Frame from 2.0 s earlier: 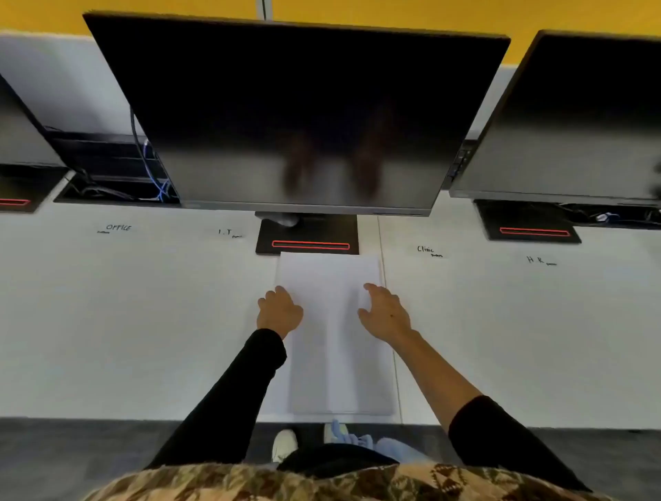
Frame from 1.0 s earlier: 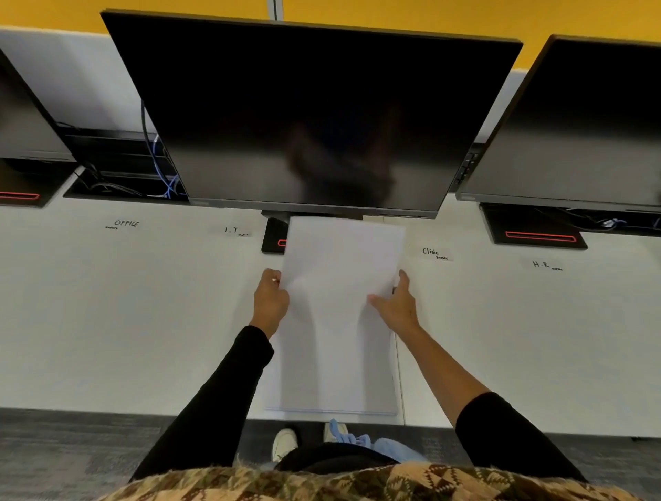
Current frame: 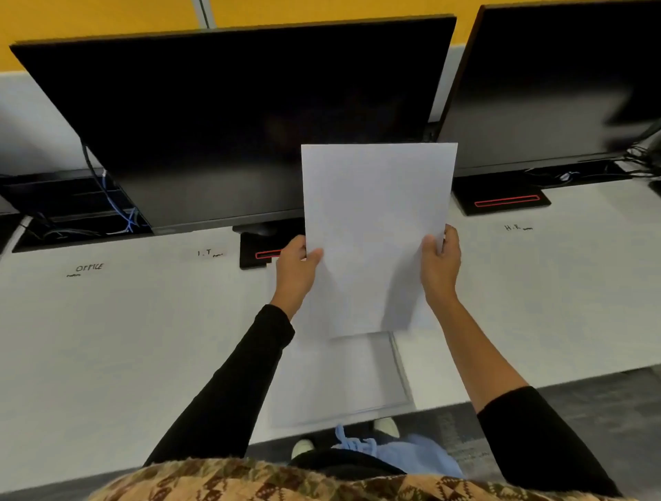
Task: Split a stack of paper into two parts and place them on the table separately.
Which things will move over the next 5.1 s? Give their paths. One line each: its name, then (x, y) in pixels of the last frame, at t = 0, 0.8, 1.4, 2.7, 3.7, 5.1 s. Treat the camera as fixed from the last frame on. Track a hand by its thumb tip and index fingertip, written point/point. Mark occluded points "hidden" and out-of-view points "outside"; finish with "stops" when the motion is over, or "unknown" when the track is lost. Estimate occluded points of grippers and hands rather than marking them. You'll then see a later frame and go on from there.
white paper sheets: (376, 240) (456, 312) (455, 313) (455, 313) (455, 313) hidden
white paper sheets: (330, 351) (330, 351) (330, 351) (318, 329) (356, 238) (456, 313)
left hand: (319, 248)/(319, 240) (393, 313)/(392, 314) (335, 286)/(332, 275) (288, 316)/(262, 295) (299, 246)/(303, 238) (332, 300)/(321, 283)
right hand: (428, 238)/(429, 226) (482, 302)/(489, 282) (418, 289)/(412, 279) (359, 305)/(361, 283) (417, 235)/(418, 221) (418, 289)/(408, 279)

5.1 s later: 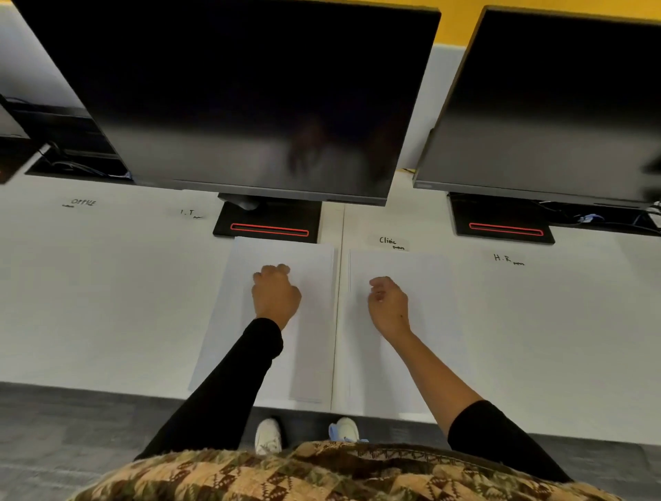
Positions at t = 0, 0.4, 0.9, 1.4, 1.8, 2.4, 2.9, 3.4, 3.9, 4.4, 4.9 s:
white paper sheets: (274, 318) (274, 318) (270, 315) (268, 310) (242, 237) (286, 215) (395, 299) (407, 324) (403, 323) stops
left hand: (286, 284)/(282, 265) (247, 302)/(232, 285) (244, 298)/(234, 281) (251, 299)/(234, 277) (221, 232)/(204, 223) (239, 229)/(242, 227) (350, 287)/(341, 261) (355, 314)/(352, 302) (350, 308)/(349, 295) (267, 289)/(257, 267) (247, 293)/(229, 271)
right hand: (375, 295)/(371, 283) (312, 304)/(324, 277) (317, 303)/(331, 277) (311, 294)/(323, 278) (311, 240)/(306, 231) (348, 228)/(352, 225) (447, 277)/(458, 264) (443, 318)/(457, 304) (437, 315)/(457, 299) (326, 293)/(331, 277) (304, 298)/(321, 273)

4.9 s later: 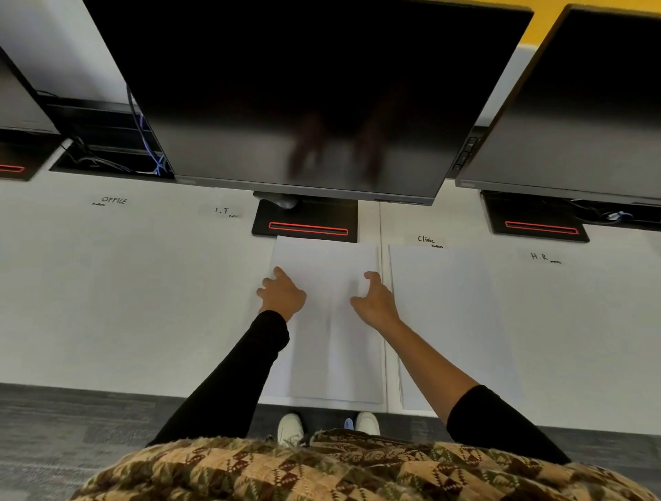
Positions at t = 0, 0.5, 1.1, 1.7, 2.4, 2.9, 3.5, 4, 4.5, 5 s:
white paper sheets: (325, 315) (319, 308) (320, 219) (426, 263) (452, 324) stops
white paper sheets: hidden hidden (324, 323) (324, 323) (324, 323) (324, 323) (324, 323) (327, 316) (312, 263) (314, 230)
left hand: (294, 294)/(272, 271) (293, 291)/(261, 263) (277, 218)/(265, 206) (369, 256)/(364, 249) (395, 315)/(398, 309) (393, 310)/(387, 292) (291, 310)/(272, 291) (297, 308)/(274, 284) (289, 262)/(242, 245) (264, 234)/(256, 219)
right hand: (352, 298)/(366, 272) (356, 277)/(358, 267) (383, 218)/(387, 208) (482, 244)/(481, 238) (482, 308)/(496, 295) (483, 308)/(494, 288) (368, 303)/(376, 274) (361, 301)/(375, 269) (364, 257)/(358, 251) (378, 245)/(381, 237)

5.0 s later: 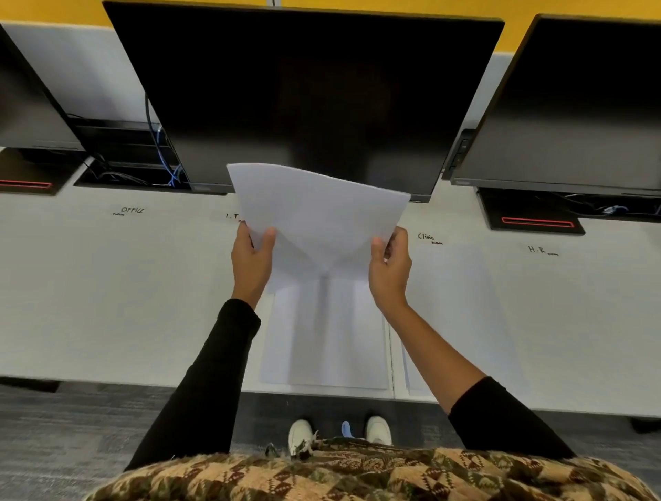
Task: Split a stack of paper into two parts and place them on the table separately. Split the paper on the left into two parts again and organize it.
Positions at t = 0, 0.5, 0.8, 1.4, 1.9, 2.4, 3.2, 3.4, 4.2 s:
white paper sheets: (318, 222) (389, 245) (437, 294) (449, 316) stops
white paper sheets: (324, 315) (324, 315) (324, 315) (324, 315) (324, 315) (324, 315) (324, 309) (321, 308) (290, 171)
left hand: (272, 229)/(265, 216) (341, 243)/(332, 226) (386, 303)/(384, 274) (404, 320)/(395, 302) (420, 318)/(406, 288) (375, 289)/(370, 272) (293, 308)/(287, 290) (295, 308)/(291, 288) (254, 195)/(239, 182)
right hand: (377, 236)/(380, 230) (450, 236)/(446, 232) (490, 272)/(493, 266) (488, 297)/(496, 292) (478, 303)/(499, 297) (445, 282)/(445, 268) (363, 300)/(376, 272) (366, 300)/(379, 273) (359, 190)/(360, 178)

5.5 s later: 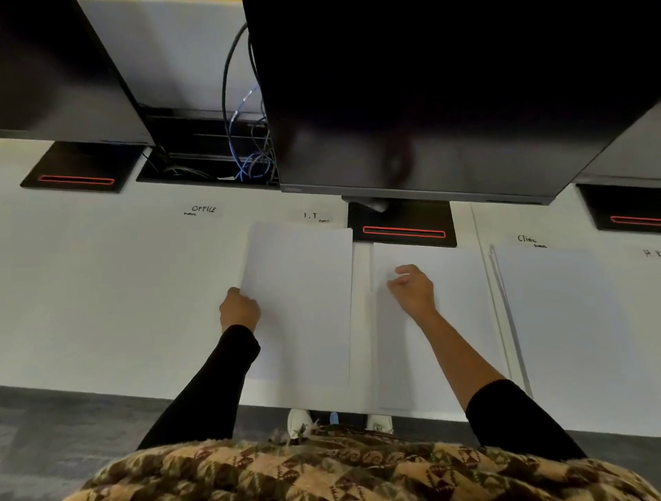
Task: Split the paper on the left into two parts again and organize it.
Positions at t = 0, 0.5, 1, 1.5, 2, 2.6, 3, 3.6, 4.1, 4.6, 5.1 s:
white paper sheets: (436, 323) (436, 323) (436, 323) (432, 323) (436, 320) (495, 233) (459, 219) (308, 285) (297, 298) (288, 301) (291, 308)
left hand: (241, 302)/(241, 298) (239, 304)/(229, 300) (246, 299)/(230, 290) (342, 272)/(323, 251) (398, 293)/(362, 270) (424, 212)/(414, 199) (372, 223)/(379, 222) (243, 276)/(247, 264) (248, 291)/(242, 276) (248, 299)/(234, 287) (294, 280)/(271, 259)
right hand: (391, 280)/(397, 271) (419, 292)/(467, 272) (424, 293)/(474, 273) (438, 294)/(486, 265) (489, 271)/(487, 265) (552, 224)/(558, 217) (494, 249)/(490, 248) (352, 285)/(356, 280) (349, 303)/(354, 302) (339, 307)/(343, 305) (430, 288)/(454, 265)

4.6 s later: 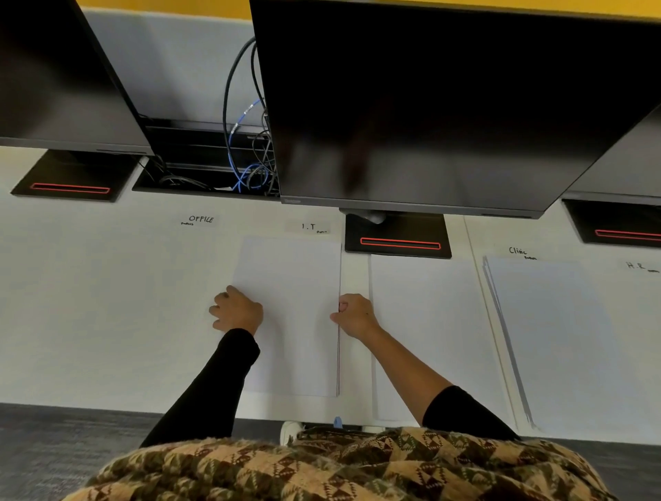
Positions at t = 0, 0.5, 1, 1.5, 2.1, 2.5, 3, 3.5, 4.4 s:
white paper sheets: (434, 335) (434, 335) (434, 335) (429, 335) (420, 265) (340, 200) (287, 243) (287, 311) (285, 313)
left hand: (246, 309)/(232, 297) (293, 291)/(270, 270) (376, 310)/(356, 282) (384, 316)/(365, 292) (362, 261)/(358, 258) (272, 226)/(280, 227) (220, 254)/(224, 248) (234, 303)/(226, 293) (336, 304)/(326, 282)
right hand: (338, 318)/(342, 316) (427, 299)/(450, 276) (440, 320)/(477, 287) (443, 317)/(473, 283) (483, 238)/(476, 246) (395, 228)/(399, 220) (346, 254)/(346, 255) (338, 312)/(338, 317) (443, 299)/(449, 285)

